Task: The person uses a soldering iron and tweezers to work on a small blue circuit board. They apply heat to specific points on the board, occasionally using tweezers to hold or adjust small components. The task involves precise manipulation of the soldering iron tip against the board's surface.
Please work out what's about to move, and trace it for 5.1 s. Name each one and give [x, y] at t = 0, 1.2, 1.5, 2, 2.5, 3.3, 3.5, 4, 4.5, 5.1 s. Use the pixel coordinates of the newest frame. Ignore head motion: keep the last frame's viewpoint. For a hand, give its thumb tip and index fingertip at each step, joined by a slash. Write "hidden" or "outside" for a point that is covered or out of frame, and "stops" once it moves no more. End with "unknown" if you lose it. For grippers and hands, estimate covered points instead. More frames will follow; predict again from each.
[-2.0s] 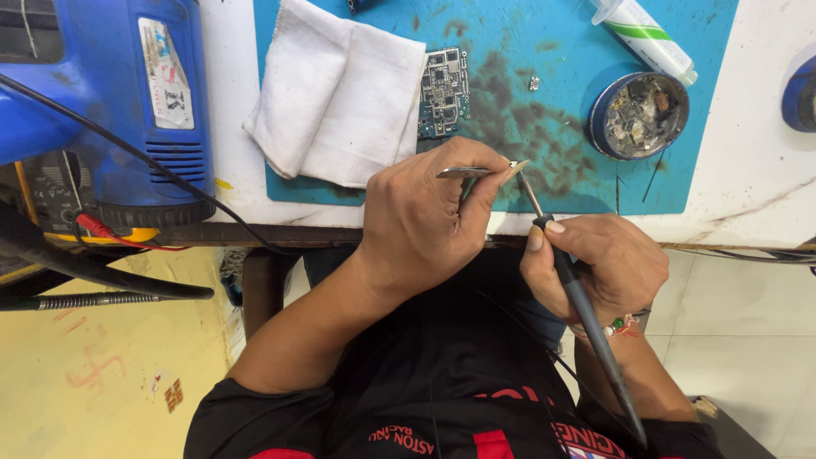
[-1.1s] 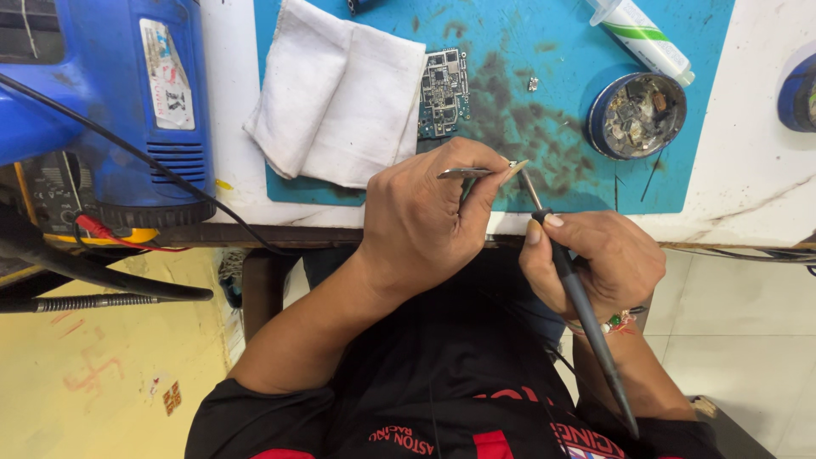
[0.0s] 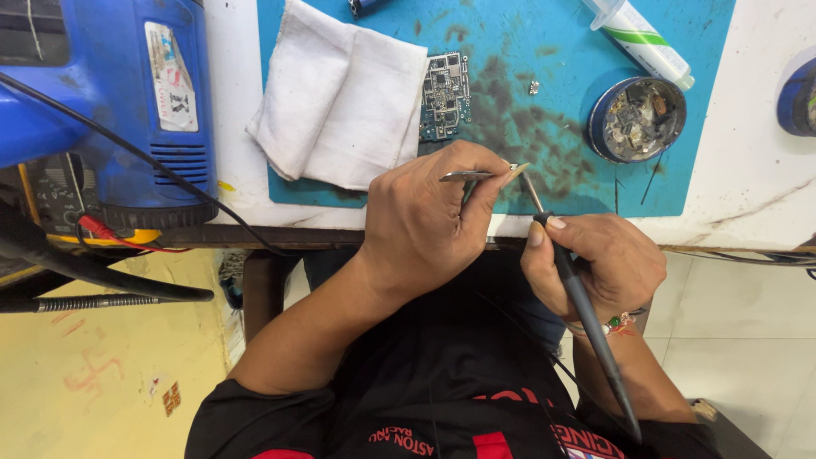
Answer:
soldering iron with dark grey handle: [569, 280] [570, 283] [570, 283] [571, 282] [571, 282] [571, 282] [574, 283] [593, 265] [551, 251] [594, 266]
curved metal tweezers: [476, 176] [474, 176] [474, 176] [474, 177] [475, 178] [474, 176] [475, 176] [464, 173] [418, 185] [442, 181]
small blue circuit board: [514, 167] [512, 167] [513, 167] [512, 168] [514, 169] [513, 169] [514, 167] [521, 175] [531, 175] [523, 177]
left hand: [505, 177]/[494, 165] [504, 175]/[493, 164] [505, 177]/[491, 165] [504, 176]/[494, 164] [504, 177]/[493, 165] [503, 175]/[492, 163] [504, 174]/[492, 165] [508, 176]/[496, 166] [474, 186]/[457, 166] [487, 182]/[477, 173]
right hand: [538, 224]/[555, 229] [538, 227]/[555, 232] [537, 228]/[558, 231] [538, 227]/[556, 230] [538, 224]/[556, 229] [539, 226]/[557, 231] [541, 226]/[557, 230] [553, 208]/[580, 190] [524, 193]/[552, 176] [564, 198]/[587, 165]

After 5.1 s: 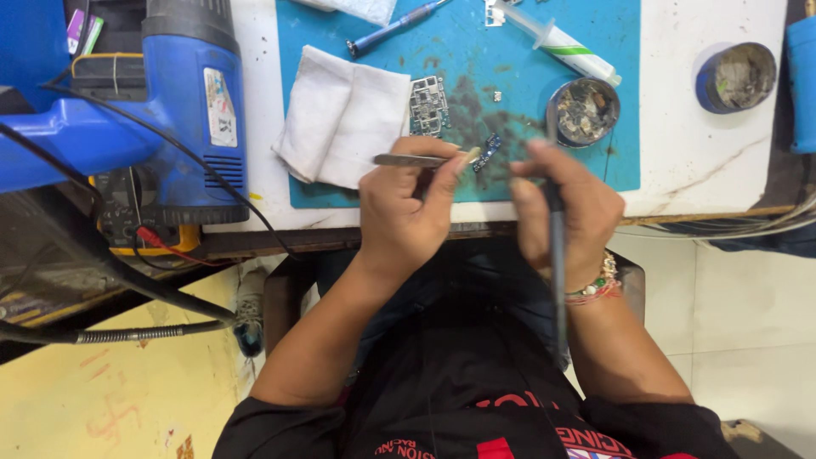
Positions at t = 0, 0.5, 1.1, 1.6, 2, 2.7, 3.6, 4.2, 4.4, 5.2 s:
soldering iron with dark grey handle: [556, 223] [578, 231] stops
curved metal tweezers: [423, 162] [445, 146] stops
small blue circuit board: [486, 153] [489, 139] stops
left hand: [459, 160]/[450, 153] [472, 147]/[466, 141] stops
right hand: [525, 171]/[536, 140] [535, 192]/[553, 175] [517, 195]/[537, 186] stops

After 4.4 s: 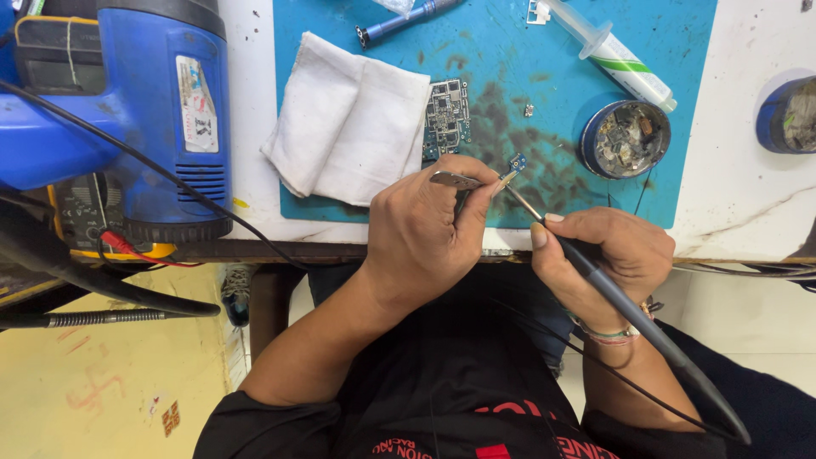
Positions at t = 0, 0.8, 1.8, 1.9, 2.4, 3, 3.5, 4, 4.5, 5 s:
soldering iron with dark grey handle: [594, 277] [595, 277] [596, 277] [595, 273] [594, 274] [596, 277] [596, 276] [594, 277] [610, 273] [524, 239]
curved metal tweezers: [464, 182] [465, 181] [464, 180] [464, 178] [463, 179] [463, 179] [464, 179] [462, 179] [460, 185] [374, 185]
small blue circuit board: [515, 168] [517, 167] [517, 167] [516, 166] [515, 167] [515, 167] [516, 167] [516, 167] [517, 171] [504, 189]
left hand: [495, 182]/[481, 176] [495, 183]/[482, 174] [495, 182]/[484, 176] [493, 183]/[483, 174] [495, 182]/[483, 173] [494, 180]/[484, 175] [495, 183]/[482, 174] [495, 183]/[482, 174] [495, 185]/[482, 179] [421, 181]/[404, 164]
right hand: [536, 226]/[558, 223] [540, 224]/[559, 220] [539, 225]/[558, 218] [537, 224]/[556, 216] [537, 222]/[554, 214] [541, 227]/[560, 220] [538, 226]/[557, 219] [539, 227]/[557, 220] [575, 211]/[576, 195] [492, 191]/[515, 152]

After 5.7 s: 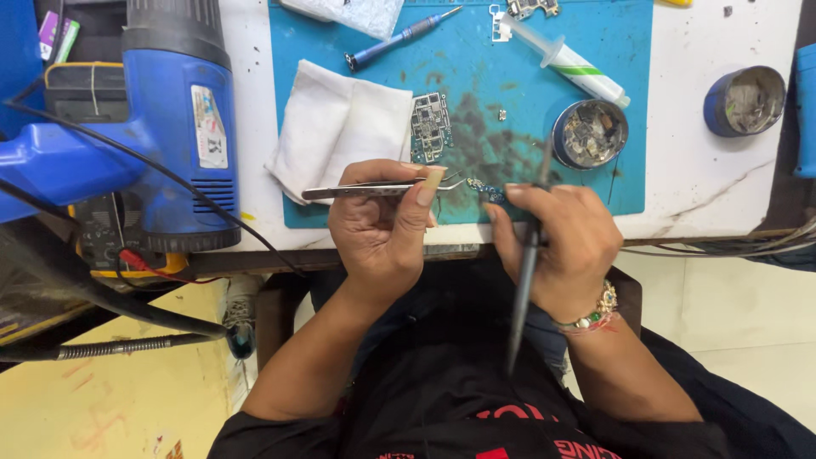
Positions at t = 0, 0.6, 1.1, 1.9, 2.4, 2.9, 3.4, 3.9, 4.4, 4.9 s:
soldering iron with dark grey handle: [530, 249] [492, 224] [549, 251] [569, 271] stops
curved metal tweezers: [383, 190] [377, 197] [405, 193] [441, 196] stops
small blue circuit board: [490, 193] [481, 182] [480, 178] [483, 173] stops
left hand: [426, 189]/[409, 170] [426, 192]/[408, 176] [449, 190]/[436, 174] [471, 194]/[461, 192] stops
right hand: [501, 208]/[517, 194] [463, 189]/[474, 153] [509, 194]/[542, 149] [522, 234]/[537, 228] stops

